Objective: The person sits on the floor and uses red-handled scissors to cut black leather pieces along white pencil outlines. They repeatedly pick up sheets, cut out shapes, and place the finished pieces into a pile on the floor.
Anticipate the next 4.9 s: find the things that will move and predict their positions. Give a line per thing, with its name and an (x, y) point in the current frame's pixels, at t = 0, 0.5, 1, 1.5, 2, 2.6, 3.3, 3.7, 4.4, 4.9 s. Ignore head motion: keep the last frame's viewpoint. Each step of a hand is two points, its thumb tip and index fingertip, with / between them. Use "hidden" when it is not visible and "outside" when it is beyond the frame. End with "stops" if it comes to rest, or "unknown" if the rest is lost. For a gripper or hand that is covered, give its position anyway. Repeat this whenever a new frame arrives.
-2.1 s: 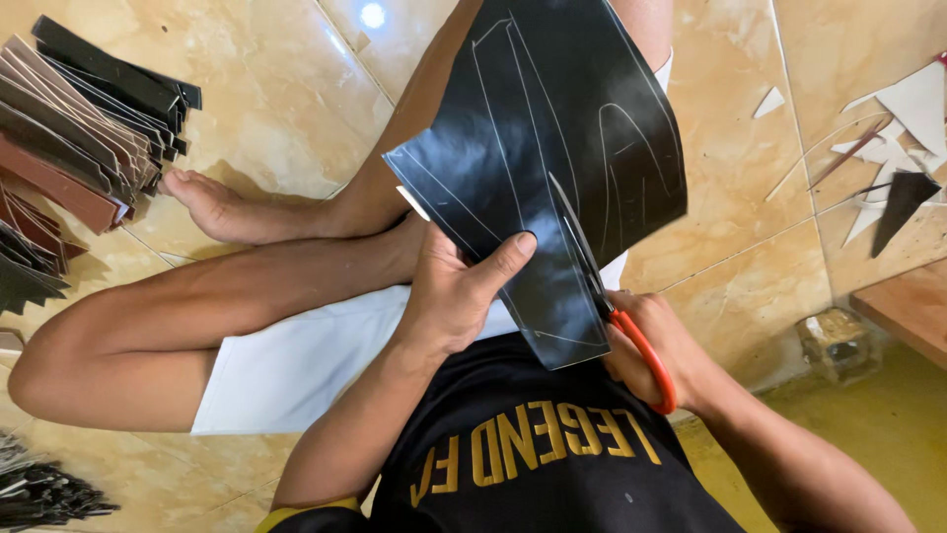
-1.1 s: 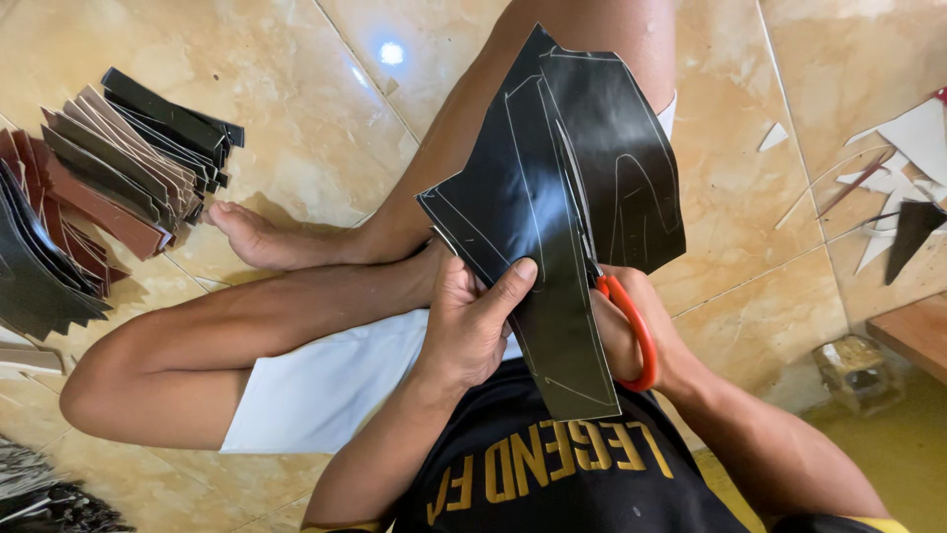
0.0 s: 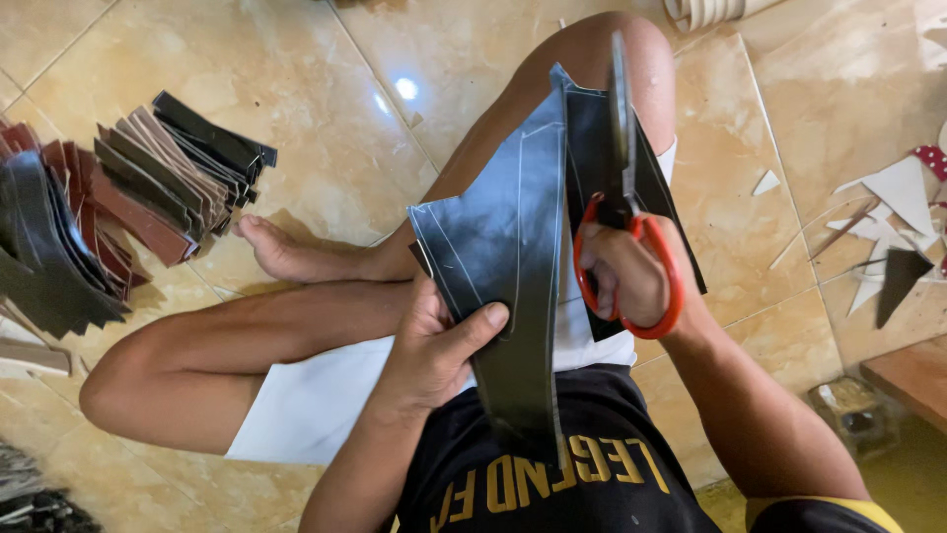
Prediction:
red-handled scissors: (621, 207) (555, 196) (486, 262) (494, 289) (480, 273) (495, 285) (483, 283) (483, 261) (483, 284) (479, 309)
black leather piece with white outline: (506, 259) (330, 184) (263, 172) (268, 139) (329, 147) (322, 158) (312, 160) (315, 164) (351, 206) (400, 280)
black leather piece with pointed tab: (644, 185) (579, 202) stops
left hand: (499, 312)/(491, 250) (432, 267)/(415, 226) (377, 222)/(369, 196) (338, 222)/(326, 178) (381, 249)/(369, 204) (339, 226)/(252, 147) (338, 240)/(273, 147) (372, 257)/(299, 179) (342, 244)/(328, 192) (191, 369)/(299, 259)
right hand: (596, 228)/(584, 258) (473, 251)/(476, 253) (458, 289)/(464, 267) (466, 312)/(482, 315) (453, 303)/(469, 294) (472, 310)/(498, 318) (470, 311)/(488, 323) (449, 284)/(477, 277) (453, 344)/(464, 320) (476, 351)/(474, 351)

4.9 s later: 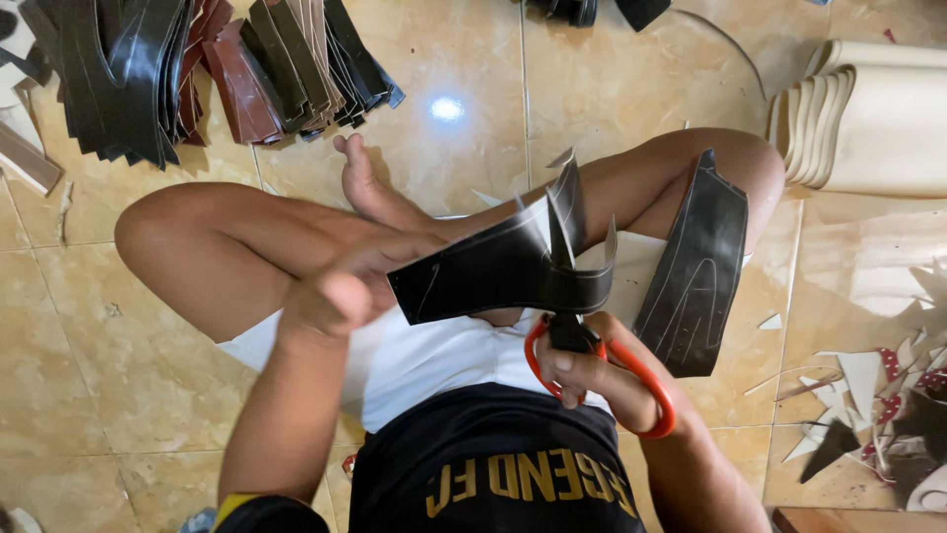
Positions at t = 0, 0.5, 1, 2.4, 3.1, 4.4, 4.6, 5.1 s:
red-handled scissors: (568, 323) (584, 360) (607, 376) (581, 264) (594, 266) (566, 305) (567, 304) (556, 294)
black leather piece with white outline: (503, 266) (548, 268) (561, 244) (552, 286) (564, 280) (386, 169) (422, 132) (487, 100)
left hand: (369, 257)/(474, 206) (509, 310)/(557, 219) (542, 305)/(531, 189) (477, 185)/(475, 148) (551, 227)/(546, 169) (473, 172)/(467, 136) (505, 218)/(492, 160) (527, 225)/(487, 133)
right hand: (557, 358)/(539, 358) (580, 401)/(575, 412) (560, 390)/(539, 374) (582, 302)/(563, 308) (576, 304)/(562, 306) (543, 320)/(544, 340) (539, 322)/(538, 328) (524, 304)/(540, 296)

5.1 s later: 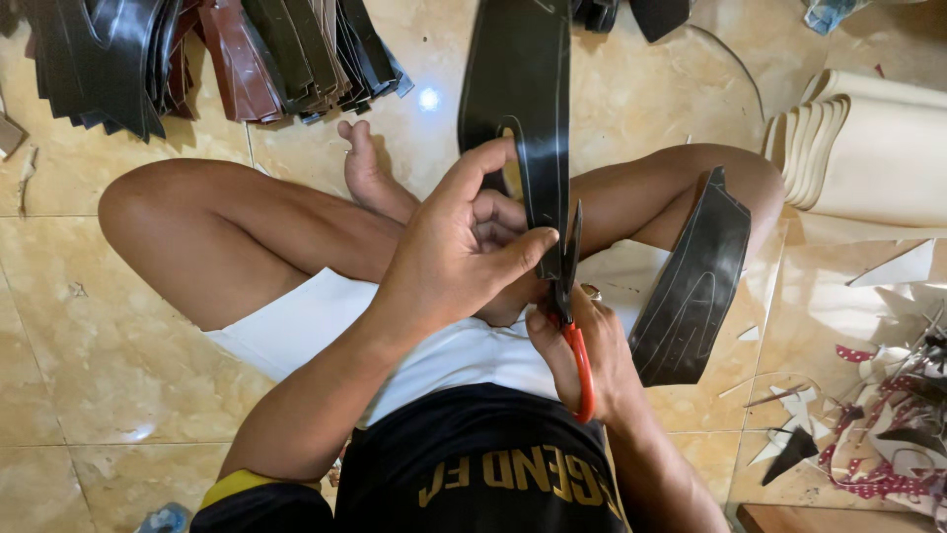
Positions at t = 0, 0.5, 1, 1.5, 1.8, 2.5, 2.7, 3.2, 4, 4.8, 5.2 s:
red-handled scissors: (565, 308) (573, 322) (567, 339) (575, 321) (566, 334) (574, 317) (557, 321) (579, 312) (563, 329) (561, 323) (577, 323)
black leather piece with white outline: (521, 111) (525, 115) (508, 156) (525, 143) (517, 160) (543, 180) (526, 210) (532, 265) (518, 150) (512, 146) (520, 156)
left hand: (550, 240)/(516, 144) (554, 247)/(528, 160) (521, 208)/(505, 122) (541, 248)/(542, 172) (536, 252)/(533, 184) (541, 264)/(545, 203) (530, 244)/(535, 192) (535, 291)/(555, 249) (510, 213)/(511, 151) (513, 229)/(511, 164) (513, 237)/(522, 174)
right hand: (533, 316)/(547, 308) (542, 311)/(545, 346) (542, 346)/(546, 372) (535, 327)/(541, 320) (526, 321)/(535, 353) (533, 313)/(540, 326) (529, 330)/(534, 339) (555, 329)/(566, 328) (545, 348)/(549, 341) (541, 337)/(553, 349) (559, 337)/(582, 352)

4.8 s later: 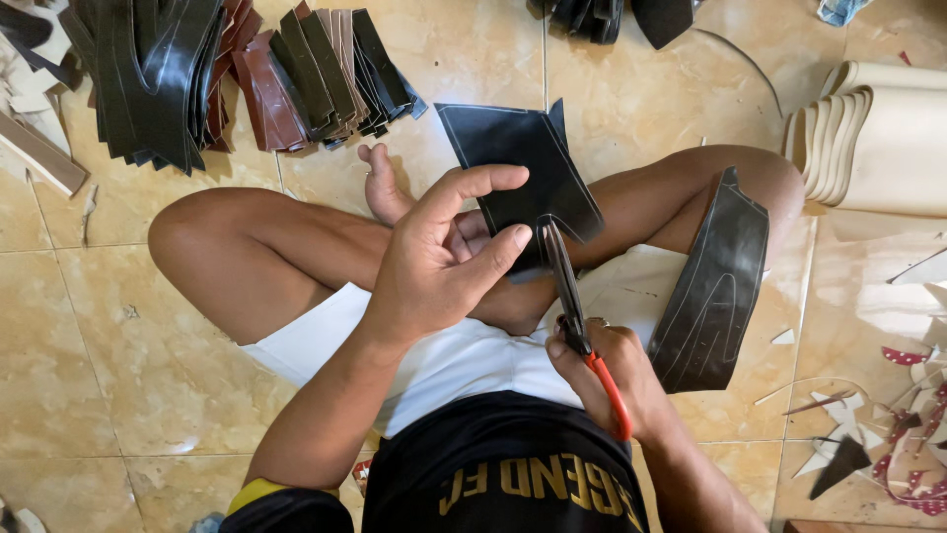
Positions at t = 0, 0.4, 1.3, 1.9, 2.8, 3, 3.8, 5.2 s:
red-handled scissors: (577, 332) (593, 331) (576, 320) (668, 367) (624, 392) (632, 390) (790, 306) (568, 295)
black leather piece with white outline: (518, 163) (511, 175) outside (146, 48) stops
black leather piece with pointed tab: (713, 289) (713, 289) (713, 289) (713, 289) (713, 289) (713, 289) (669, 266) (538, 121)
triangular black leather scrap: (558, 118) (558, 118) (558, 118) (558, 118) outside hidden hidden hidden
left hand: (522, 241)/(517, 180) (522, 248)/(528, 188) (121, 96)/(75, 82) (492, 190)/(508, 185) (835, 350)/outside (864, 446)/outside (648, 279)/(661, 203) (528, 177)/(485, 116)
right hand: (557, 346)/(571, 357) (576, 346)/(600, 360) (548, 328)/(561, 324) (640, 353)/(634, 371) (606, 383)/(627, 402) (624, 381)/(645, 388) (724, 322)/(702, 303) (539, 295)/(541, 327)

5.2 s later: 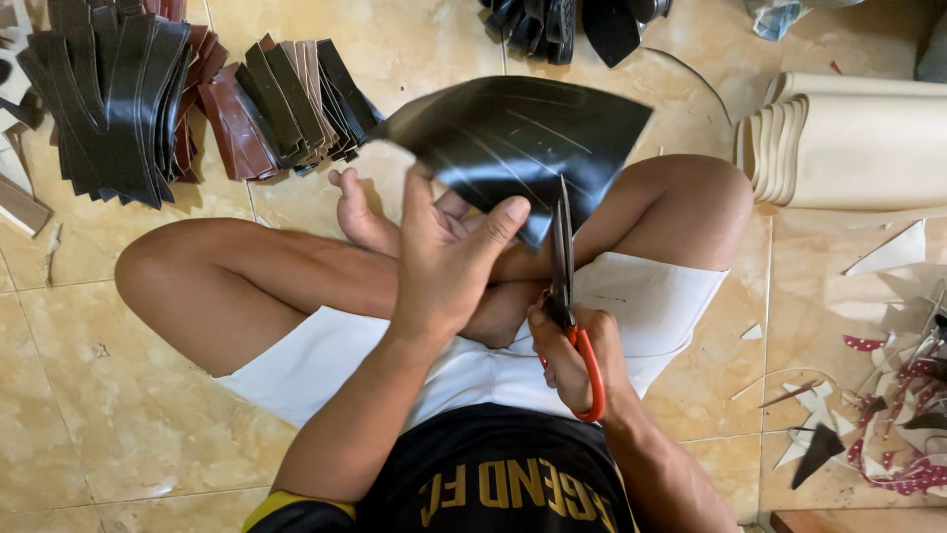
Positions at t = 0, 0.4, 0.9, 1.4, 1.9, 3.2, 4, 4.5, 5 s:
red-handled scissors: (564, 311) (556, 320) (559, 318) (556, 315) (549, 318) (558, 295) (573, 368) (589, 387) (582, 391)
black leather piece with pointed tab: (525, 145) (563, 173) (561, 172) (545, 149) (528, 157) (537, 235) (579, 246) (567, 253) (560, 290)
left hand: (518, 199)/(474, 143) (527, 238)/(520, 160) (529, 259)/(520, 177) (529, 240)/(525, 147) (513, 221)/(501, 131) (490, 238)/(490, 205) (526, 321)/(554, 204) (544, 338)/(536, 221) (530, 275)/(515, 182)
right hand: (535, 312)/(539, 344) (527, 329)/(535, 335) (533, 322)/(539, 348) (531, 320)/(541, 336) (531, 336)/(538, 349) (532, 327)/(528, 339) (565, 394)/(543, 393) (553, 402)/(544, 392) (543, 385)/(539, 389)

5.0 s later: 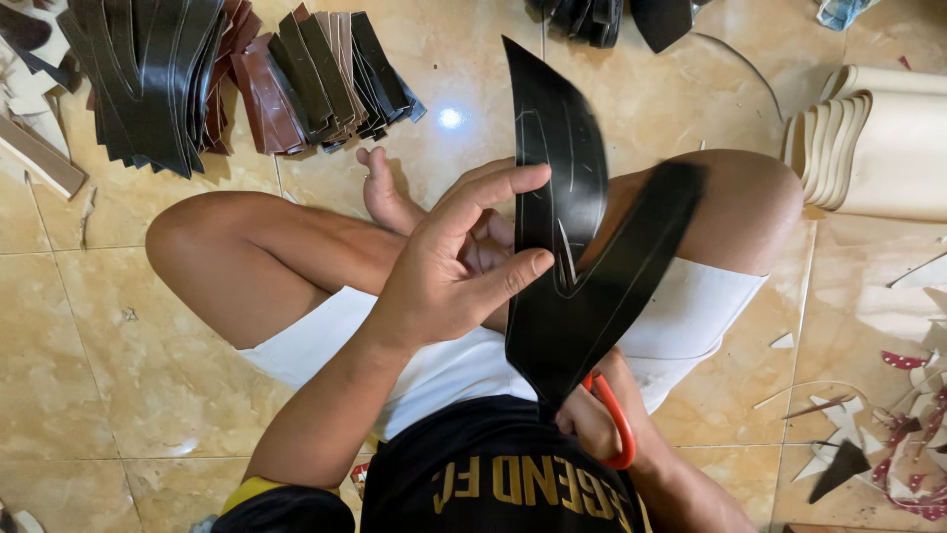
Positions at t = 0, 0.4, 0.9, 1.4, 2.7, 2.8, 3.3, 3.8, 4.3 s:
red-handled scissors: (595, 385) (584, 280) (568, 285) (575, 289) (795, 378) (827, 355) (742, 304) (675, 328) (627, 334)
black leather piece with pointed tab: (577, 281) (586, 265) (580, 285) (591, 305) (669, 344) (660, 354) (596, 240) (567, 188) (551, 183)
left hand: (548, 265)/(536, 166) (562, 298)/(549, 174) (551, 270)/(544, 176) (535, 281)/(551, 218) (639, 354)/(678, 298) (634, 360)/(682, 300) (539, 229)/(576, 222) (580, 229)/(561, 154) (583, 235)/(562, 144)
right hand: (555, 378)/(550, 381) (544, 309)/(540, 290) (539, 316)/(533, 276) (548, 315)/(539, 300) (763, 377)/(726, 359) (775, 371)/(741, 334) (680, 323)/(677, 298) (610, 336)/(603, 335) (614, 354)/(581, 340)

